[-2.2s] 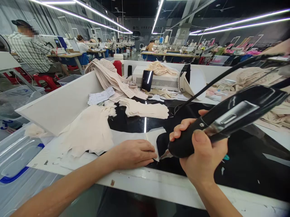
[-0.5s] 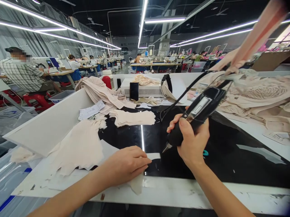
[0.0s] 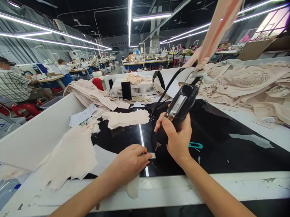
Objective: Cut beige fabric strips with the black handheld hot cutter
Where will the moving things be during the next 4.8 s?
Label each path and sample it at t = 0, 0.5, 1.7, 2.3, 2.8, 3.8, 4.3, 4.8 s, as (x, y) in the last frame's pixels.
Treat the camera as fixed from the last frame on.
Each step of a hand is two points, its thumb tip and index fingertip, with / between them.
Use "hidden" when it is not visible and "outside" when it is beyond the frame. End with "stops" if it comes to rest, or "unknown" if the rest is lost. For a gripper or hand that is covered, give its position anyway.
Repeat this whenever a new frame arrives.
black handheld hot cutter: (179, 110) (179, 112) (186, 116) (191, 118) (179, 115) (182, 117) (180, 121) (186, 122)
thin beige fabric piece: (125, 165) (125, 165) (128, 168) stops
left hand: (149, 160)/(153, 157) (150, 160)/(153, 157) (144, 163)/(148, 164) (145, 164)/(151, 164) (145, 165)/(150, 165) (143, 166)/(150, 165) stops
right hand: (160, 117)/(169, 118) (160, 119)/(168, 119) (166, 124)/(174, 117) (168, 126)/(178, 118) (158, 122)/(168, 121) (162, 123)/(171, 122) (159, 130)/(167, 126) (164, 128)/(173, 124)

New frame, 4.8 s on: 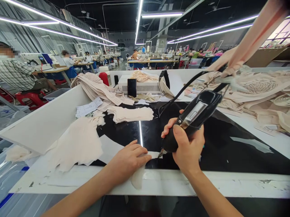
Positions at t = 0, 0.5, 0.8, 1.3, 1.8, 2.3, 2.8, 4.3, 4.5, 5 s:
black handheld hot cutter: (193, 119) (196, 118) (192, 119) (198, 123) (200, 124) (196, 126) (194, 125) (196, 120) (189, 117) (182, 117)
thin beige fabric piece: (130, 160) (130, 159) (130, 159) (129, 151) (129, 150) (129, 147) (131, 145) (131, 148) stops
left hand: (144, 158)/(151, 158) (142, 160)/(149, 157) (140, 160)/(146, 161) (136, 156)/(143, 158) (136, 155)/(141, 160) (137, 153)/(143, 157) (145, 150)/(152, 152) (149, 174)/(150, 162) (148, 174)/(150, 162) (147, 174)/(150, 162)
right hand: (171, 123)/(179, 120) (173, 123)/(181, 120) (170, 123)/(178, 123) (170, 129)/(181, 127) (170, 130)/(182, 128) (166, 131)/(178, 130) (165, 130)/(177, 128) (169, 124)/(184, 115) (165, 121)/(176, 116) (160, 122)/(169, 122)

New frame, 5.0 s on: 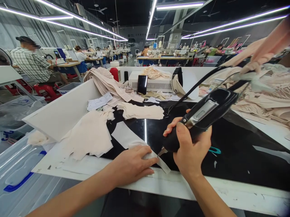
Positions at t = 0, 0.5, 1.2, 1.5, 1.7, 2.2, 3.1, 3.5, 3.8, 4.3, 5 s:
black handheld hot cutter: (202, 118) (192, 115) (182, 111) (182, 111) (180, 111) (180, 111) (180, 110) (177, 111) (181, 114) (194, 110) (213, 119)
thin beige fabric piece: (138, 145) (138, 144) (137, 144) (137, 144) (137, 144) (137, 143) (136, 143) (136, 143) (136, 143) (138, 151) (146, 150)
left hand: (154, 172)/(157, 161) (155, 173)/(157, 161) (151, 171)/(156, 161) (150, 170)/(156, 161) (150, 170)/(155, 160) (150, 171)/(155, 160) (148, 171)/(154, 160) (149, 172)/(154, 161) (149, 171)/(154, 160) (134, 149)/(142, 151) (140, 154)/(139, 154)
right hand: (176, 121)/(185, 122) (169, 119)/(177, 120) (163, 115)/(172, 112) (162, 115)/(171, 113) (162, 114)/(171, 112) (160, 116)/(170, 112) (160, 116)/(169, 114) (160, 115)/(169, 113) (162, 117)/(170, 118) (173, 115)/(181, 116) (188, 124)/(193, 121)

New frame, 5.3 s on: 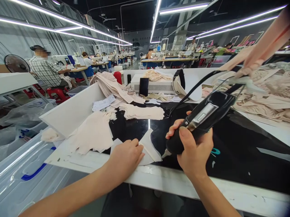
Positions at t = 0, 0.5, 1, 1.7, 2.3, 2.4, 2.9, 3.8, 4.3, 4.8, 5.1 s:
black handheld hot cutter: (202, 119) (204, 120) (207, 120) (202, 115) (198, 112) (199, 113) (198, 114) (202, 119) (201, 116) (191, 112) (216, 123)
thin beige fabric piece: (146, 150) (144, 146) (144, 146) (145, 146) (146, 146) (146, 147) (146, 146) (149, 157) (150, 163) stops
left hand: (140, 153)/(137, 155) (157, 163)/(158, 165) (155, 163)/(158, 160) (155, 163)/(159, 160) (155, 164)/(159, 160) (155, 164)/(159, 161) (155, 163)/(159, 160) (160, 170)/(158, 165) (152, 164)/(155, 160) stops
right hand: (178, 125)/(185, 122) (179, 126)/(186, 123) (179, 127)/(189, 116) (176, 120)/(189, 111) (174, 117)/(185, 109) (174, 118)/(186, 109) (173, 119)/(186, 110) (175, 125)/(187, 114) (173, 124)/(186, 114) (168, 118)/(179, 110) (186, 126)/(200, 114)

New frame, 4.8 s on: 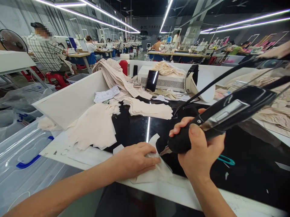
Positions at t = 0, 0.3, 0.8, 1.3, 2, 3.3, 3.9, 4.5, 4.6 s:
black handheld hot cutter: (221, 118) (262, 138) (248, 134) (241, 134) (236, 126) (232, 126) (233, 130) (225, 118) (216, 111)
thin beige fabric piece: (153, 165) (153, 164) (148, 162) (143, 151) (142, 152) (145, 161) (147, 163) stops
left hand: (156, 166)/(159, 161) (154, 164)/(157, 160) (154, 159)/(155, 155) (163, 164)/(164, 163) (158, 166)/(163, 163) (147, 151)/(149, 149) (148, 155)/(150, 152) (148, 158)/(152, 152) (148, 158)/(152, 152)
right hand: (187, 121)/(200, 113) (214, 135)/(232, 121) (209, 134)/(222, 123) (205, 135)/(218, 123) (202, 129)/(208, 126) (195, 128)/(209, 117) (196, 128)/(211, 118) (188, 117)/(203, 108) (180, 114)/(194, 105)

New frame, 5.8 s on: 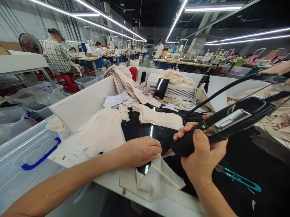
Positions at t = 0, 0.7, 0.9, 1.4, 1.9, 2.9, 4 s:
black handheld hot cutter: (223, 124) (215, 120) (216, 120) outside hidden hidden hidden
thin beige fabric piece: (156, 178) (156, 177) (154, 176) (147, 170) (144, 163) (156, 179) (153, 191)
teal thread snips: (238, 177) (238, 177) (238, 177) (238, 177) (214, 162) (249, 184) (196, 196)
left hand: (160, 159)/(162, 156) (156, 157)/(159, 158) (155, 156)/(159, 157) (154, 150)/(154, 149) (153, 152)/(152, 154) (188, 179)/(171, 167) (192, 201)/(179, 190)
right hand: (191, 127)/(204, 121) (189, 122)/(200, 119) (188, 121)/(197, 121) (220, 132)/(232, 127) (211, 160)/(206, 146) (240, 181)/(224, 169) (197, 196)/(177, 184)

